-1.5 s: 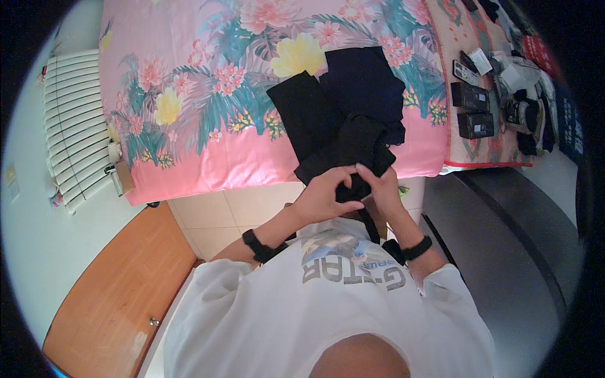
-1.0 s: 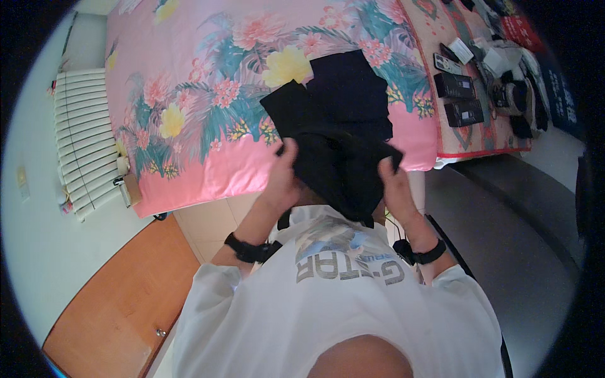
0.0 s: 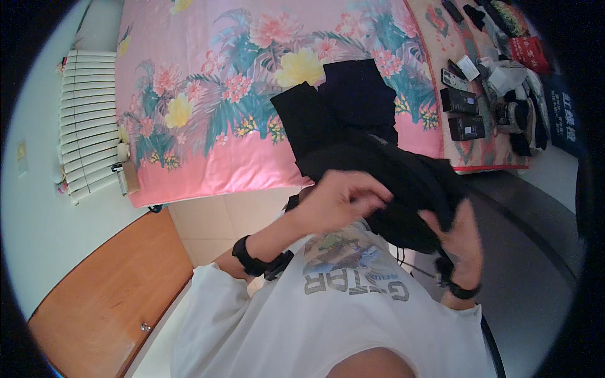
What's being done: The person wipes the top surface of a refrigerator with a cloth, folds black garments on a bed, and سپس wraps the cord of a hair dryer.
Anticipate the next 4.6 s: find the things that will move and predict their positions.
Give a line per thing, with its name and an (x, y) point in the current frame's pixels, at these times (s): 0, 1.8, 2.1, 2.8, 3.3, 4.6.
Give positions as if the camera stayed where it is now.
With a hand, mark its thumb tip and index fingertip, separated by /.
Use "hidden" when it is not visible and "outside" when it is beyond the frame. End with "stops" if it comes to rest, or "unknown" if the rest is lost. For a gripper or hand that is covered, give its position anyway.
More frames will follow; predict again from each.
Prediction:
black trousers: (383, 181) (495, 336) (479, 126) (449, 18) (319, 123) (314, 65)
left hand: (370, 204)/(383, 185) (392, 254)/(402, 251) (357, 109)/(347, 76) (207, 7)/(196, 0) (301, 161)/(302, 158) (286, 79)/(298, 79)

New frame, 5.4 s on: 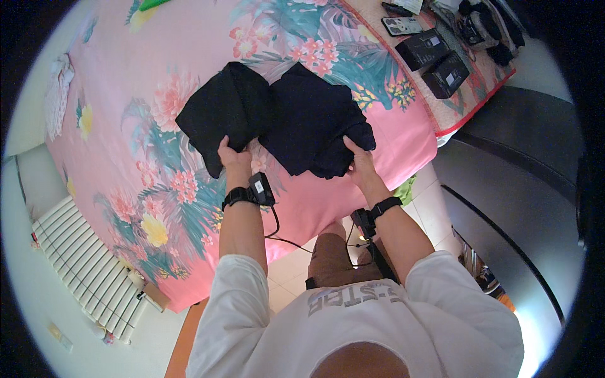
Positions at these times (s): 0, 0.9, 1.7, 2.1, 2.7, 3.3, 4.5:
black trousers: (227, 112) (300, 112) (307, 133) (325, 137) (390, 122) (476, 116) (406, 54)
folded navy garment: (317, 121) (360, 162) (395, 154) (405, 149) hidden hidden hidden
left hand: (228, 131)/(235, 129) (325, 140)/(322, 132) (354, 163)/(354, 147) (358, 213)/(359, 193) (346, 262)/(335, 256) (354, 254)/(345, 249) (365, 199)/(358, 198)
right hand: (349, 139)/(352, 139) (364, 158)/(362, 152) (363, 151)/(359, 144) (375, 155)/(378, 148) (454, 137)/(448, 126) (524, 130)/(517, 129) (492, 27)/(472, 20)

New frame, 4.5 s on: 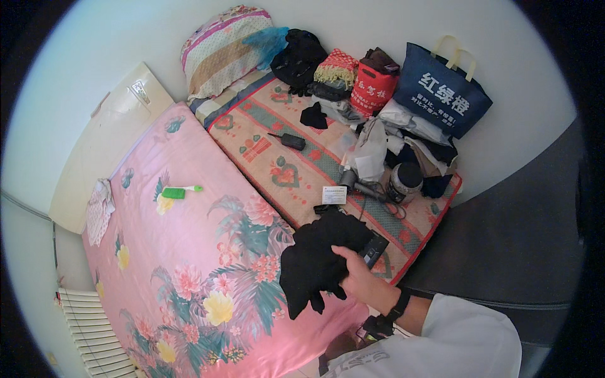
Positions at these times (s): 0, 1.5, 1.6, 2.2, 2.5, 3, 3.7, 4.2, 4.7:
black trousers: (320, 257) (337, 125) stops
black device with antenna: (291, 142) (291, 142) (291, 142) (291, 142) (291, 142) (292, 140) (325, 158) stops
left hand: (308, 354)/(307, 353) (277, 285)/(270, 276) (281, 275)/(272, 266) (275, 229)/(259, 231) (276, 234)/(258, 235) stops
right hand: (334, 244)/(324, 243) (410, 233)/(410, 230) (413, 228)/(413, 224) (336, 180)/(331, 168) (312, 153)/(316, 137) (297, 149)/(304, 134) (338, 158)/(345, 147) (347, 173)/(348, 172) (358, 181)/(356, 177)

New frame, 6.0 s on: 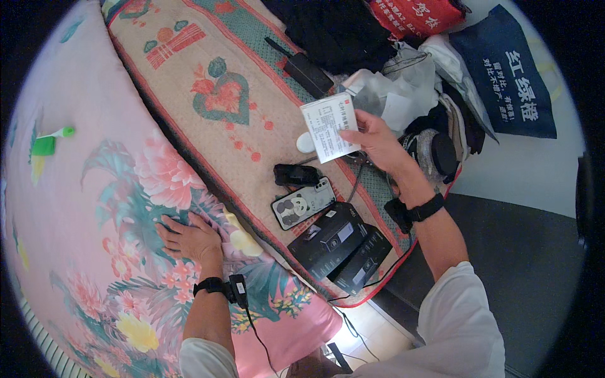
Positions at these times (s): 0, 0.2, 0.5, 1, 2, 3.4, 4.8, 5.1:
white medicine box: (331, 127) (354, 104) (338, 79) (320, 69) (323, 73) stops
grey hair dryer: (343, 133) (343, 133) (343, 133) (354, 144) (366, 155) (360, 151) (478, 186) (475, 201)
right hand: (341, 135)/(336, 118) (363, 115)/(367, 99) (354, 91)/(360, 79) (323, 85)/(341, 70) (371, 185)/(381, 168) (354, 174)/(372, 151) (464, 200)/(474, 196) (462, 215)/(476, 206)

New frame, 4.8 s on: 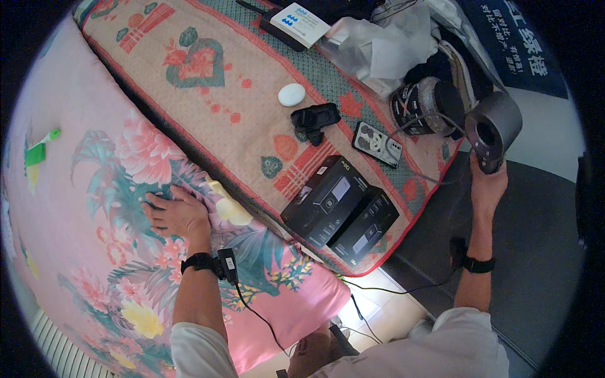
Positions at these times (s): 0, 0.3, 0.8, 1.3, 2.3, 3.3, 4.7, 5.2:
grey hair dryer: (491, 137) (488, 154) (445, 189) (103, 253) (125, 249) stops
black plastic holder: (316, 116) (316, 116) (316, 116) (316, 116) (339, 82) (318, 102) stops
right hand: (475, 153)/(487, 150) (474, 172)/(489, 162) (369, 251)/(391, 203) (117, 257)/(106, 237) (337, 95)/(332, 90) (337, 75)/(339, 59) (333, 137)/(332, 130) (327, 141)/(326, 134)

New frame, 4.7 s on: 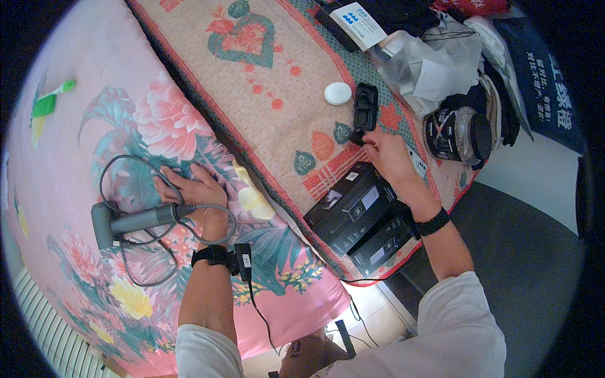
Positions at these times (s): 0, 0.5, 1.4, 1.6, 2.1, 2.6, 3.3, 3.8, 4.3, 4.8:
black plastic holder: (366, 107) (366, 107) (363, 106) (367, 105) (367, 90) (362, 109) (372, 71) (379, 80) stops
small black clip: (358, 138) (350, 146) (363, 118) hidden hidden hidden hidden hidden hidden hidden
white oval case: (337, 93) (337, 93) (337, 93) (337, 93) (322, 100) (367, 91) (371, 64) (379, 66) stops
left hand: (196, 165)/(162, 168) (196, 167)/(163, 170) (195, 166)/(162, 169) (195, 165)/(162, 169) (196, 166)/(162, 169) (195, 166)/(162, 169) (191, 167)/(159, 171) (201, 163)/(166, 167) (256, 237)/(226, 220) (216, 310)/(178, 307)
right hand: (370, 146)/(369, 138) (363, 148)/(363, 141) (372, 116)/(373, 105) (376, 116)/(377, 106) (336, 108)/(329, 89) (359, 96)/(379, 92) (367, 81)/(380, 64) (287, 283)/(290, 276) (289, 272)/(279, 249) (284, 257)/(284, 245)

